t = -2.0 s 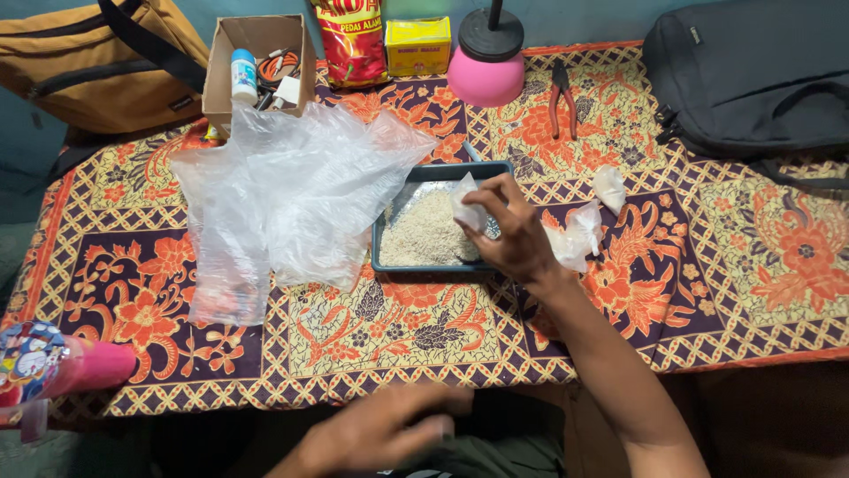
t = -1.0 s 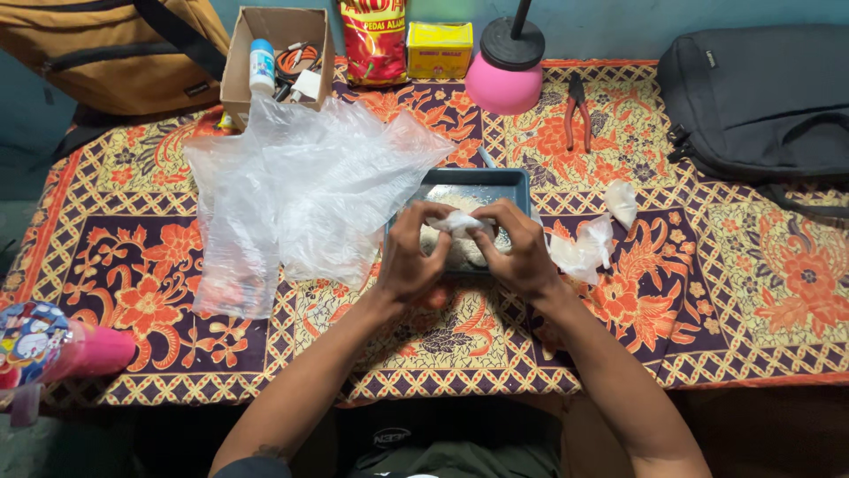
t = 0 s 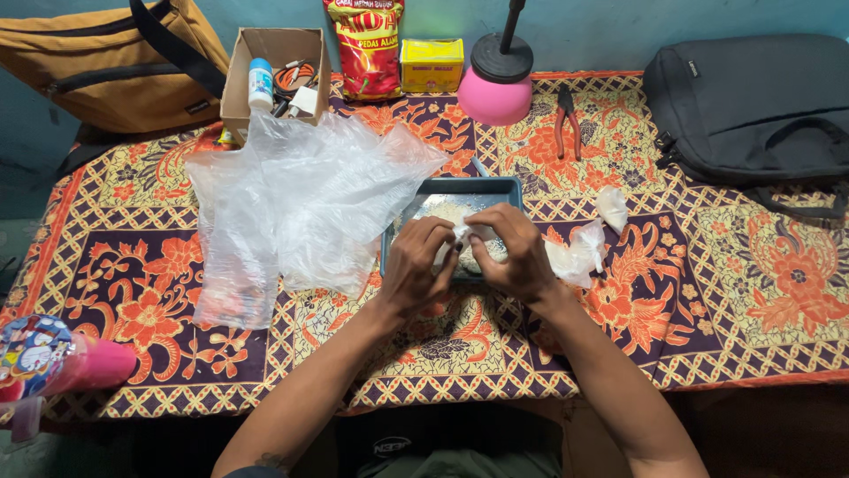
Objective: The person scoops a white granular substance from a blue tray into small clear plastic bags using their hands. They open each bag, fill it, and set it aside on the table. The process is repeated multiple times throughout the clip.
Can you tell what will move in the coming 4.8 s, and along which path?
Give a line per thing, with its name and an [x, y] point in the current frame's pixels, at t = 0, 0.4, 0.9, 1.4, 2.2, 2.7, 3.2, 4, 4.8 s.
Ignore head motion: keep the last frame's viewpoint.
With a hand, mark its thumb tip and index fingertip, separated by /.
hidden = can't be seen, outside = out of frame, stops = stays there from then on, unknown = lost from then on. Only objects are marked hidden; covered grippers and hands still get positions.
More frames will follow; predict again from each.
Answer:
left hand: [454, 250]/[449, 242] [454, 244]/[446, 231] [450, 244]/[451, 236] [447, 235]/[439, 220] [451, 239]/[447, 225] [445, 233]/[442, 230] [444, 232]/[442, 230] [443, 231]/[442, 224] [447, 236]/[445, 230]
right hand: [472, 238]/[473, 223] [467, 236]/[476, 227] [489, 220]/[490, 216] [470, 239]/[470, 223] [470, 241]/[482, 220] [502, 299]/[495, 274] unknown

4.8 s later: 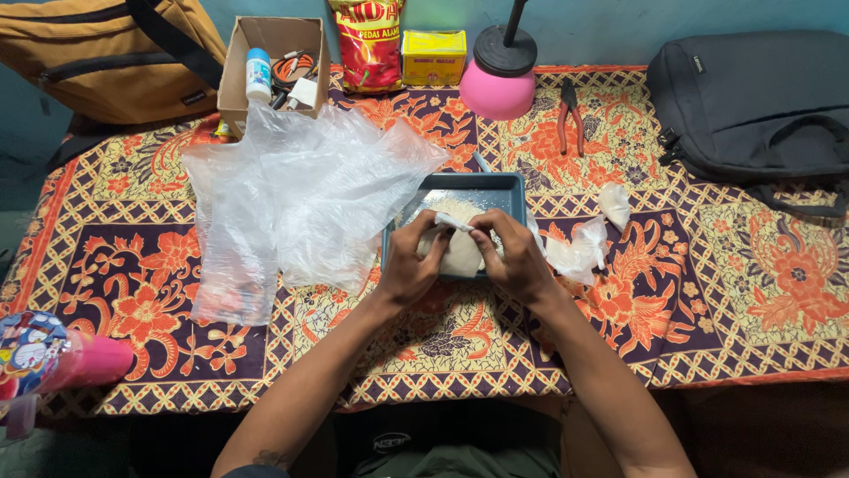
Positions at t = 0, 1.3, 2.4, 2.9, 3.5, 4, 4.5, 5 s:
small clear plastic bag: [455, 243] [454, 230] [453, 226] [465, 218] [472, 222] [475, 219] stops
left hand: [448, 233]/[446, 227] [434, 215]/[435, 218] [421, 204]/[425, 210] [424, 205]/[422, 210] stops
right hand: [469, 239]/[475, 227] [477, 225]/[488, 232] [490, 216]/[496, 218] [509, 206]/[511, 207] [540, 191]/[531, 196] [544, 191]/[537, 207] [552, 186]/[547, 195] [556, 188]/[550, 193]

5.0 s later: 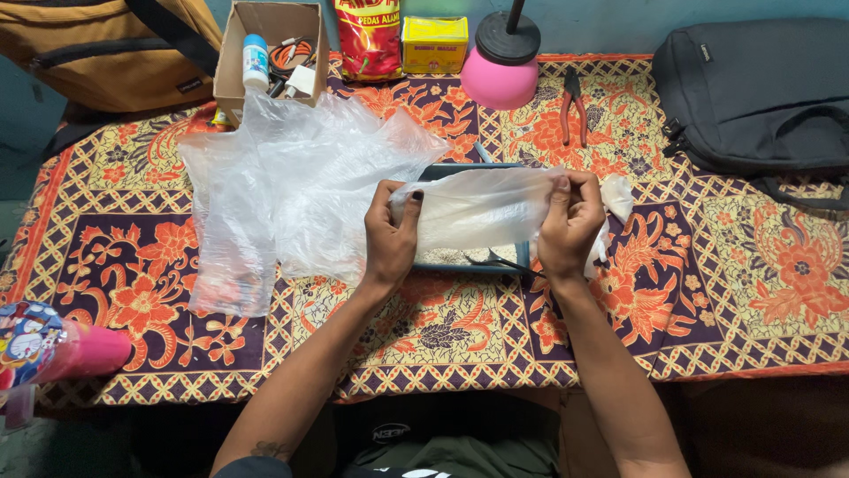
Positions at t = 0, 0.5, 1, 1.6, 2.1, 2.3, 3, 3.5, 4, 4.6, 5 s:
small clear plastic bag: [479, 207] [475, 206] [474, 207] [473, 205] [464, 198] [453, 195] [447, 196] [446, 196] [442, 197] [432, 195] [435, 189]
left hand: [419, 193]/[417, 201] [414, 190]/[411, 196] [416, 190]/[412, 196] [413, 188]/[409, 194] [402, 183]/[397, 184] [393, 178]/[386, 179] [386, 176]/[377, 175] [386, 177]/[376, 177] [381, 174]/[369, 173] [377, 168]/[358, 163] [391, 159]/[368, 149]
right hand: [560, 178]/[554, 184] [555, 178]/[549, 183] [545, 181]/[548, 186] [546, 181]/[544, 187] [531, 188]/[532, 196] [511, 193]/[516, 197] [502, 195]/[507, 205] [500, 195]/[507, 204] [498, 196]/[502, 203] [486, 208]/[496, 205] [483, 210]/[493, 206]

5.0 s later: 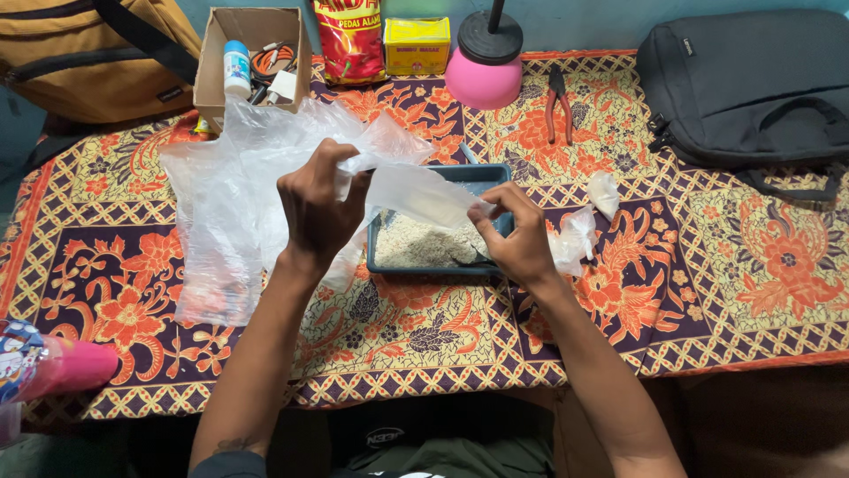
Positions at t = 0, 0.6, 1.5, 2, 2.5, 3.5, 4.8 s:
small clear plastic bag: [419, 191] [435, 189] [456, 200] [462, 206] [475, 193] [479, 148] [479, 145]
left hand: [372, 163]/[350, 154] [413, 158]/[388, 146] [459, 165]/[444, 148] [480, 170]/[461, 152] [496, 167]/[485, 119] [420, 224]/[416, 207] [413, 215]/[411, 210]

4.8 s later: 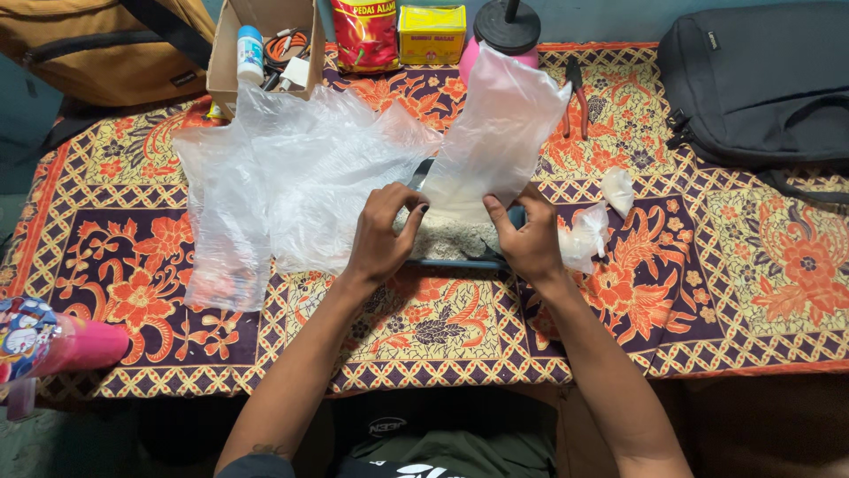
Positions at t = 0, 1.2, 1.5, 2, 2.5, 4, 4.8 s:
small clear plastic bag: [494, 139] [488, 142] [489, 143] [491, 138] [490, 142] [461, 260] [408, 208]
left hand: [424, 209]/[422, 204] [422, 211]/[419, 204] [423, 212]/[420, 205] [416, 207]/[414, 199] [417, 208]/[417, 200] [407, 215]/[415, 198] [366, 182]/[361, 177]
right hand: [486, 199]/[490, 197] [484, 200]/[491, 199] [484, 201]/[490, 199] [487, 201]/[489, 200] [483, 201]/[492, 204] [476, 219]/[480, 200] [510, 198]/[516, 185]

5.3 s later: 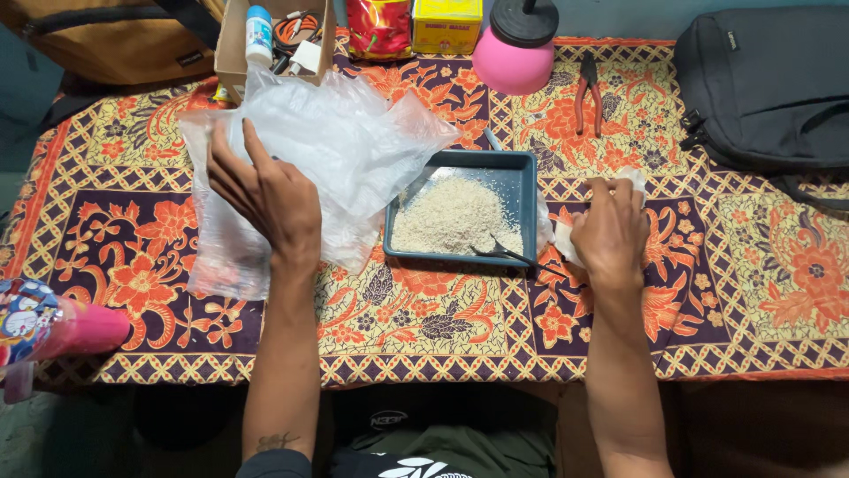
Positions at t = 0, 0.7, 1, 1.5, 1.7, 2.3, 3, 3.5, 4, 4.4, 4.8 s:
small clear plastic bag: [312, 139] [332, 143] stops
small knotted plastic bag of white grains: [584, 228] [546, 209] [497, 227] [477, 213] [473, 216] [469, 223] [469, 231] stops
left hand: [271, 159]/[244, 117] [481, 242]/[472, 197] [481, 246]/[479, 206] [447, 217]/[455, 193] [459, 223]/[454, 193] [463, 230]/[459, 205] [457, 227]/[458, 212] stops
right hand: [580, 218]/[594, 185] [542, 191]/[548, 178] [495, 215]/[505, 197] [480, 227]/[491, 206] [478, 227]/[493, 212] [482, 224]/[488, 213] [473, 226]/[479, 212] [474, 227]/[476, 215] [474, 228]/[479, 222] stops

